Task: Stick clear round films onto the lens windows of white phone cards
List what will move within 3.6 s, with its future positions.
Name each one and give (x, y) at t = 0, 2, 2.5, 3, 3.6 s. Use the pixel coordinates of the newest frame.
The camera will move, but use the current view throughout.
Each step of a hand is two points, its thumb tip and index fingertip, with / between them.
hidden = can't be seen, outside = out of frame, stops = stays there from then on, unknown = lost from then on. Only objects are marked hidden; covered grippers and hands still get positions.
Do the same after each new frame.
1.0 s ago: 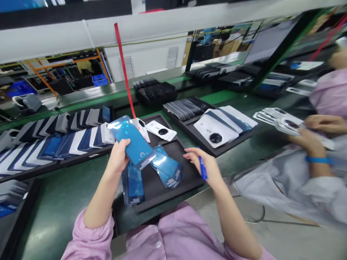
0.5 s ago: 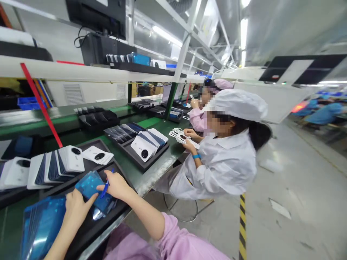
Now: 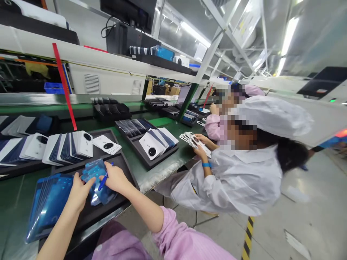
blue pen: (104, 181) (120, 170) (63, 197) outside outside
stack of blue-backed white phone cards: (98, 181) hidden (88, 171) (76, 169) (98, 160)
right hand: (99, 180)/(103, 164) (105, 161)/(106, 152) unknown

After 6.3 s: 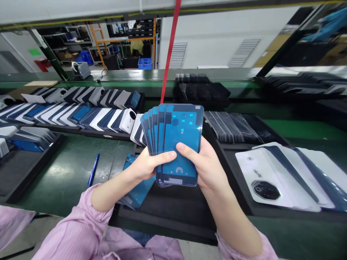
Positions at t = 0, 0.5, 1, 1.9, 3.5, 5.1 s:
stack of blue-backed white phone cards: (176, 146) (190, 163) (182, 176) (165, 165) (175, 168) (151, 163)
left hand: (178, 153)/(180, 138) (187, 174)/(177, 146) (196, 204)/(192, 168) (177, 177)/(167, 121) (182, 205)/(147, 138) (138, 159)/(154, 110)
right hand: (176, 141)/(174, 129) (187, 162)/(186, 147) (165, 188)/(184, 173) (148, 179)/(146, 147) (155, 167)/(157, 140) (173, 155)/(143, 159)

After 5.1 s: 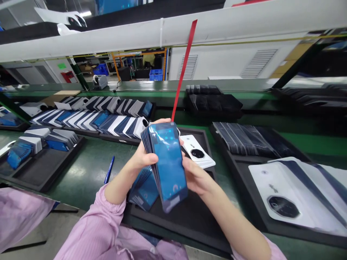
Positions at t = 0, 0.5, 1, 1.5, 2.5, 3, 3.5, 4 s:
stack of blue-backed white phone cards: (167, 165) (172, 160) (172, 165) (172, 165) (173, 147) (174, 154) (174, 153) (172, 149)
left hand: (161, 159)/(171, 122) (181, 169)/(175, 128) (180, 172)/(177, 129) (180, 170)/(177, 128) (176, 148)/(175, 143) (172, 146)/(186, 148) (172, 147)/(182, 145) (174, 145)/(178, 144)
right hand: (186, 160)/(157, 163) (155, 182)/(162, 151) (156, 185)/(159, 153) (155, 185)/(162, 152) (162, 170)/(181, 140) (192, 151)/(187, 143) (192, 151)/(186, 145) (175, 158)/(178, 141)

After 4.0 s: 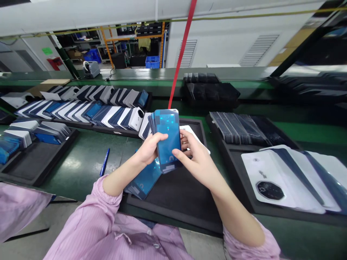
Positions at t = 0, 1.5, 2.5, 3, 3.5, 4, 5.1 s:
stack of blue-backed white phone cards: (168, 140) (186, 180) (162, 189) (147, 180) (148, 173) stops
stack of blue-backed phone cards: (144, 181) (148, 175) (144, 172) (138, 175) (138, 174) (138, 178) (135, 174)
left hand: (169, 135)/(174, 135) (151, 172)/(142, 146) (148, 167)/(151, 147) (145, 157)/(140, 143) (143, 149)/(145, 144) (150, 146)/(152, 147) (137, 152)/(140, 145)
right hand: (170, 149)/(174, 132) (181, 184)/(171, 175) (174, 182)/(158, 185) (153, 168)/(149, 173) (150, 167)/(154, 155) (144, 162)/(152, 153) (143, 162)/(151, 153)

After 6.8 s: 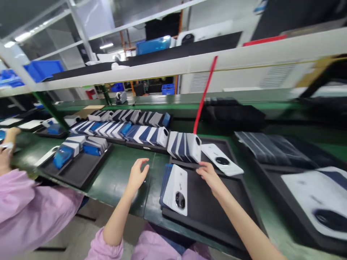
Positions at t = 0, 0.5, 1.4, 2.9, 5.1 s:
small stack of white phone cards: (222, 160) (209, 151) (219, 167) (187, 173) (181, 163)
left hand: (148, 166)/(149, 161) (164, 148)/(164, 148) (186, 152)/(189, 151) (195, 154)/(205, 147) (180, 151)/(197, 145)
right hand: (194, 170)/(197, 166) (209, 153)/(216, 149) (209, 177)/(216, 154) (199, 155)/(192, 151) (274, 126)/(285, 125)

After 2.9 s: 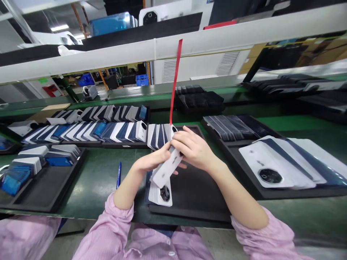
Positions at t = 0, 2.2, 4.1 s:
small stack of white phone cards: (168, 166) (157, 155) (162, 162)
left hand: (171, 150)/(180, 138) (153, 153)/(172, 140) (155, 154)/(180, 151)
right hand: (175, 148)/(169, 145) (237, 113)/(245, 110) (204, 147)/(190, 142)

